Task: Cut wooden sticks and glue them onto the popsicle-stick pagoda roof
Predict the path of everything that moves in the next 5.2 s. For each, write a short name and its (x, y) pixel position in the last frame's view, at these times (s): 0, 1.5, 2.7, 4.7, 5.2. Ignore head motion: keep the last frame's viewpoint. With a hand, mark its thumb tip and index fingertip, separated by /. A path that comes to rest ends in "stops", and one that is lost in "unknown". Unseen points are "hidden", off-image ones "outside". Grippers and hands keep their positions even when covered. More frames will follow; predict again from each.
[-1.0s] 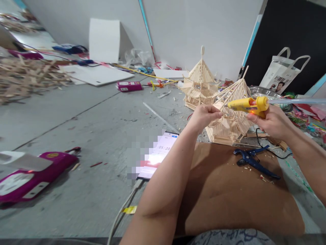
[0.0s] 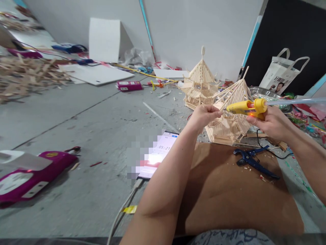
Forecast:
yellow hot glue gun: (251, 108) (249, 107) (249, 107) (290, 128) hidden
right hand: (245, 118)/(248, 121) (244, 118)/(245, 116) (245, 117)/(246, 119) (290, 125)/(288, 129) unknown

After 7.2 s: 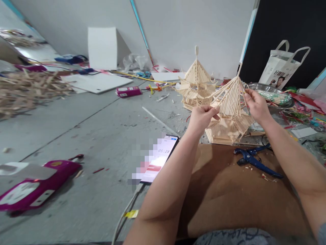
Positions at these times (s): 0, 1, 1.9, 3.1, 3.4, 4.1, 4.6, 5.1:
left hand: (219, 106)/(218, 117) (220, 107)/(219, 115) (218, 105)/(218, 114) (221, 110)/(218, 115) (218, 112)/(217, 113) (220, 110)/(218, 116) (220, 113)/(216, 115) (249, 123)/(244, 128)
right hand: (244, 94)/(240, 92) (245, 94)/(241, 92) (245, 94)/(241, 92) (245, 93)/(242, 93) (244, 93)/(242, 92) (245, 93)/(241, 92) (262, 105)/(261, 102) (253, 141)/(250, 141)

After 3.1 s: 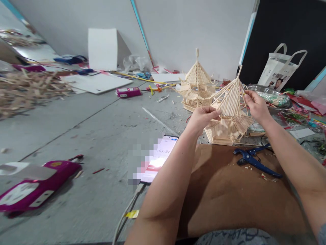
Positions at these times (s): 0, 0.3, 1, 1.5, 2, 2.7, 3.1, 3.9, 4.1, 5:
left hand: (221, 111)/(218, 116) (218, 113)/(218, 114) (220, 111)/(219, 117) (221, 114)/(217, 116) (249, 123)/(244, 128) (243, 160)/(242, 161) (242, 159)/(243, 155) (240, 157)/(241, 157) (241, 156)/(241, 157) (257, 125)/(255, 131)
right hand: (244, 95)/(241, 94) (244, 95)/(241, 93) (244, 95)/(241, 93) (261, 106)/(259, 103) (252, 141)/(249, 141) (261, 126)/(258, 126) (254, 124)/(250, 123) (249, 118)/(250, 116) (248, 120)/(250, 120) (253, 122)/(252, 125)

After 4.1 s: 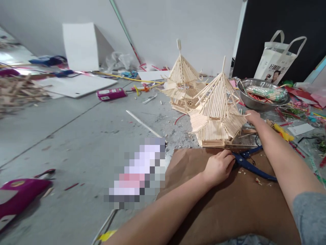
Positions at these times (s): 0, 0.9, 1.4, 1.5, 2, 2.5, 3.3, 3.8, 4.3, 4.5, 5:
small wooden stick piece: hidden (244, 126) (237, 126) (236, 127) (231, 123) (239, 120) hidden hidden (229, 125) (231, 123) (230, 119)
left hand: (234, 161)/(235, 160) (248, 129)/(246, 135) (237, 128)/(235, 136) (235, 127)/(233, 135) (233, 121)/(230, 126) (215, 113)/(213, 128) (206, 110)/(205, 117) (207, 112)/(207, 119) (222, 121)/(221, 124) (232, 124)/(233, 128) (235, 123)/(231, 128)
right hand: (244, 118)/(246, 117) (244, 124)/(244, 127) (240, 130)/(239, 131) (237, 132)/(236, 131) (231, 125)/(228, 125) (239, 123)/(237, 124) (220, 132)/(220, 136) (220, 130)/(220, 133) (228, 128)/(228, 119) (232, 123)/(233, 110) (230, 120)/(228, 118)

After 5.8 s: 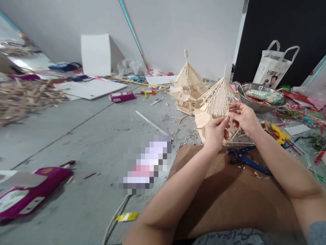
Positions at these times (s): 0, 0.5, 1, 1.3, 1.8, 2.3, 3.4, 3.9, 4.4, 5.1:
small wooden stick piece: (228, 114) (228, 114) (228, 114) (228, 114) (228, 114) (228, 114) (241, 155) (234, 162) (226, 154) (230, 158)
left hand: (230, 117)/(232, 120) (231, 118)/(231, 122) (231, 116)/(230, 121) (231, 116)/(230, 122) (230, 117)/(230, 121) (230, 116)/(228, 121) (241, 178)/(241, 180) (234, 165)/(233, 164) (228, 155)/(228, 159) (230, 160)/(230, 162)
right hand: (226, 114)/(231, 109) (227, 113)/(233, 108) (227, 113)/(232, 108) (227, 113)/(234, 109) (226, 112)/(235, 110) (226, 113)/(234, 113) (242, 153)/(243, 155) (236, 162)/(236, 163) (252, 161)/(255, 157) (244, 165)/(244, 159)

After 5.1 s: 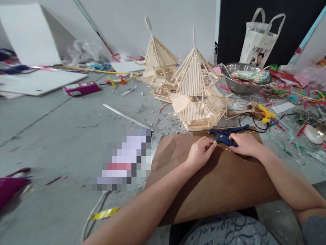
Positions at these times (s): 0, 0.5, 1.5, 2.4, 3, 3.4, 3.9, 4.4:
blue cutting pliers: (228, 138) (225, 143) (234, 132) (233, 119) (242, 123) (221, 139) stops
small wooden stick piece: (215, 142) (214, 142) (206, 136) (215, 138) (213, 139) (207, 140) stops
left hand: (215, 144)/(216, 147) (215, 144)/(216, 147) (207, 137)/(207, 141) (217, 139)/(217, 147) (214, 141)/(215, 145) (205, 145)/(213, 145) (205, 144)/(211, 147) (207, 141)/(212, 146)
right hand: (231, 147)/(230, 142) (254, 124)/(251, 123) (244, 143)/(245, 139) (235, 137)/(231, 130) (233, 140)/(232, 130) (232, 148)/(223, 132) (233, 147)/(225, 132) (232, 147)/(225, 134)

